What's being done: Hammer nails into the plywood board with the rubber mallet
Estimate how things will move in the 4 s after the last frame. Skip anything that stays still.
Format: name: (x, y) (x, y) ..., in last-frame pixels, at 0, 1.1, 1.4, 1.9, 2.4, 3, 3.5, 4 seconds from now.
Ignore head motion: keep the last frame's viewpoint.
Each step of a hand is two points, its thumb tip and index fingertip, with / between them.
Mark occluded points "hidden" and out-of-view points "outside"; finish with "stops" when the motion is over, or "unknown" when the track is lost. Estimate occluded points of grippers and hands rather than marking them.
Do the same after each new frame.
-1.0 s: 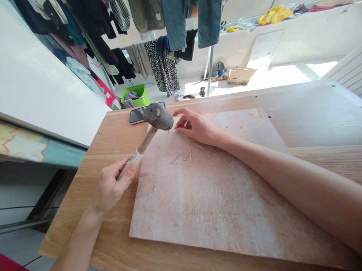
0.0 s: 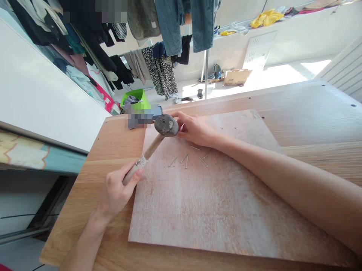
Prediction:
rubber mallet: (151, 148) (143, 143) (144, 144) (144, 144) (157, 146) (157, 150) (146, 150) (143, 149)
steel nail: (195, 148) (182, 133) (183, 133) (181, 132) hidden hidden (181, 132) (181, 132)
steel nail: (207, 154) (207, 154) (207, 154) (207, 154) (207, 154) (207, 154) (198, 142) (189, 130)
left hand: (141, 170)/(143, 166) (135, 167)/(134, 177) (136, 167)/(135, 177) (137, 167)/(136, 177) (146, 168)/(146, 171) (148, 175)/(148, 181) (141, 179)/(139, 193) (140, 176)/(138, 192)
right hand: (176, 134)/(168, 121) (189, 135)/(185, 136) (188, 134)/(185, 139) (184, 134)/(174, 126) (184, 134)/(173, 121) (201, 139)/(186, 129) (201, 145)/(191, 144) (193, 129)/(189, 129)

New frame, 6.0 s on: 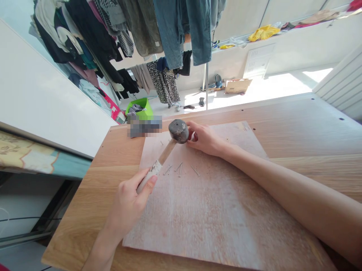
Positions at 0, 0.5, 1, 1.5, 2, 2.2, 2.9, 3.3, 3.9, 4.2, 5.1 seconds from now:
rubber mallet: (164, 155) (158, 156) (147, 158) (147, 158) (149, 157) (150, 157) (175, 153) (178, 156) (150, 149) (153, 149) (155, 150)
steel nail: (180, 170) (180, 170) (184, 160) (188, 150) (192, 139) (192, 139) hidden hidden (192, 140) stops
steel nail: (196, 172) (196, 172) (196, 172) (196, 172) (196, 172) (196, 172) (196, 172) (196, 172) hidden hidden (203, 138)
left hand: (155, 177)/(156, 177) (150, 183)/(152, 186) (144, 184)/(145, 198) (144, 182)/(145, 199) (145, 183)/(146, 197) (146, 183)/(147, 198) (165, 177)/(167, 181) (168, 178)/(169, 179) (150, 171)/(152, 182) (152, 172)/(153, 185) (153, 172)/(153, 187)
right hand: (187, 142)/(179, 131) (187, 142)/(180, 131) (184, 166)/(181, 168) (188, 163)/(178, 163) (193, 140)/(190, 139) (195, 142)/(188, 136) (196, 143)/(189, 132) (195, 142)/(188, 130) (192, 173)/(191, 179) (203, 157)/(196, 160) (206, 142)/(201, 137)

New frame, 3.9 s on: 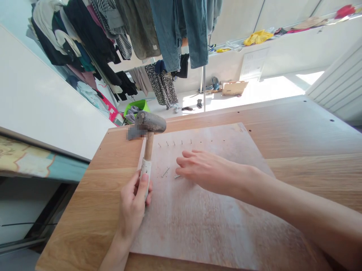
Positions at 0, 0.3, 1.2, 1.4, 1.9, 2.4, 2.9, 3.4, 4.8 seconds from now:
rubber mallet: (148, 151) (151, 151) (153, 152) (154, 151) (155, 152) (178, 153) (184, 153) (161, 156) (161, 156)
steel nail: (178, 177) (178, 177) (178, 177) (178, 177) (178, 177) (178, 177) (178, 177) (178, 177) (210, 138)
left hand: (148, 173)/(150, 184) (150, 174)/(151, 186) (151, 174)/(151, 189) (151, 174)/(152, 188) (153, 176)/(153, 191) (169, 179)/(168, 188) (175, 176)/(175, 178) (156, 185)/(158, 180) (156, 183)/(159, 185)
right hand: (190, 174)/(189, 180) (201, 159)/(194, 162) (204, 144)/(199, 139) (203, 142)/(199, 138) (200, 142)/(195, 137) (201, 142)/(196, 136) (201, 143)/(196, 135) (189, 165)/(186, 164) (213, 139)/(210, 138)

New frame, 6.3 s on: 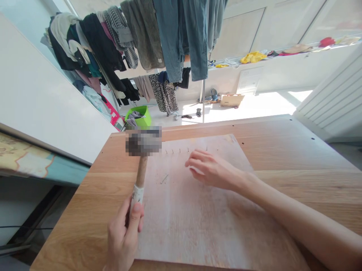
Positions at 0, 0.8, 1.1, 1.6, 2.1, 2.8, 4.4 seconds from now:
rubber mallet: (141, 173) (136, 173) (142, 174) (189, 166) (205, 165) (204, 192) (222, 180)
plywood board: (196, 198) (196, 198) (196, 198) (196, 198) (196, 198) (196, 198) (245, 182)
steel nail: (164, 179) (213, 145) (217, 144) (216, 146) stops
left hand: (138, 203)/(142, 207) (136, 195)/(140, 208) (141, 197)/(143, 205) (186, 186)/(184, 180) (202, 182)/(200, 178) (188, 216)/(189, 198) (191, 205)/(190, 183)
right hand: (191, 166)/(186, 169) (214, 148)/(208, 149) (220, 145)/(215, 146) (220, 149)/(215, 137) (220, 151)/(216, 136) (248, 143)/(244, 138) unknown

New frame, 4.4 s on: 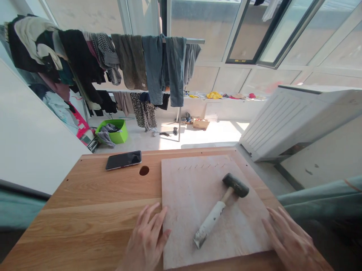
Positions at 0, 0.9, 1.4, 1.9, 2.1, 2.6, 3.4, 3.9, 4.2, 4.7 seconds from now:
plywood board: (208, 202) (180, 199) stops
steel nail: (196, 167) (196, 167) (196, 167) (196, 167) (196, 167) (196, 167) (196, 167) (196, 167) (172, 163) (172, 163)
steel nail: (203, 166) (203, 166) (203, 166) (203, 166) (203, 166) (203, 166) (203, 166) (203, 166) (177, 163) (177, 162)
steel nail: (210, 166) (210, 166) (210, 166) (210, 166) (210, 166) (210, 166) (210, 166) (183, 161) hidden hidden
steel nail: (217, 165) (217, 165) (217, 165) (217, 165) (217, 165) (217, 165) (189, 161) hidden hidden hidden
left hand: (168, 229)/(168, 208) (159, 157)/(160, 152) (161, 164)/(162, 164) (160, 165)/(162, 170) (161, 165)/(163, 169) (161, 168)/(165, 171) (162, 165)/(166, 166) (168, 164)/(170, 166) (171, 164)/(174, 167) (173, 164)/(176, 165)

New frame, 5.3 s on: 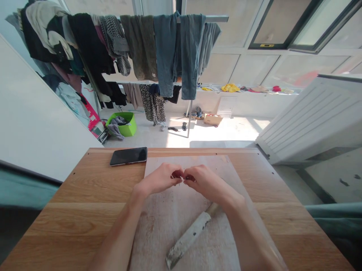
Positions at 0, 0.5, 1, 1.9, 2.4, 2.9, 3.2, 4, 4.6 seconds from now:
rubber mallet: (208, 213) (208, 213) (208, 213) (208, 213) (208, 213) (208, 213) (144, 231) (95, 230) hidden
plywood board: (193, 207) (193, 207) (191, 220) (134, 232) (134, 229) (134, 229) (134, 229) (134, 229) (151, 234)
left hand: (181, 181)/(183, 182) (165, 196)/(166, 184) (152, 242)/(151, 223) (76, 242)/(77, 221) (81, 241)/(90, 233) (122, 270)/(115, 255) (103, 261)/(106, 254) outside unknown
right hand: (187, 180)/(186, 187) (217, 182)/(211, 170) (248, 228)/(249, 212) (194, 265)/(193, 260) (174, 264)/(173, 259) (162, 268)/outside (164, 263)/(160, 270) (149, 249)/(143, 225) (176, 249)/(167, 224)

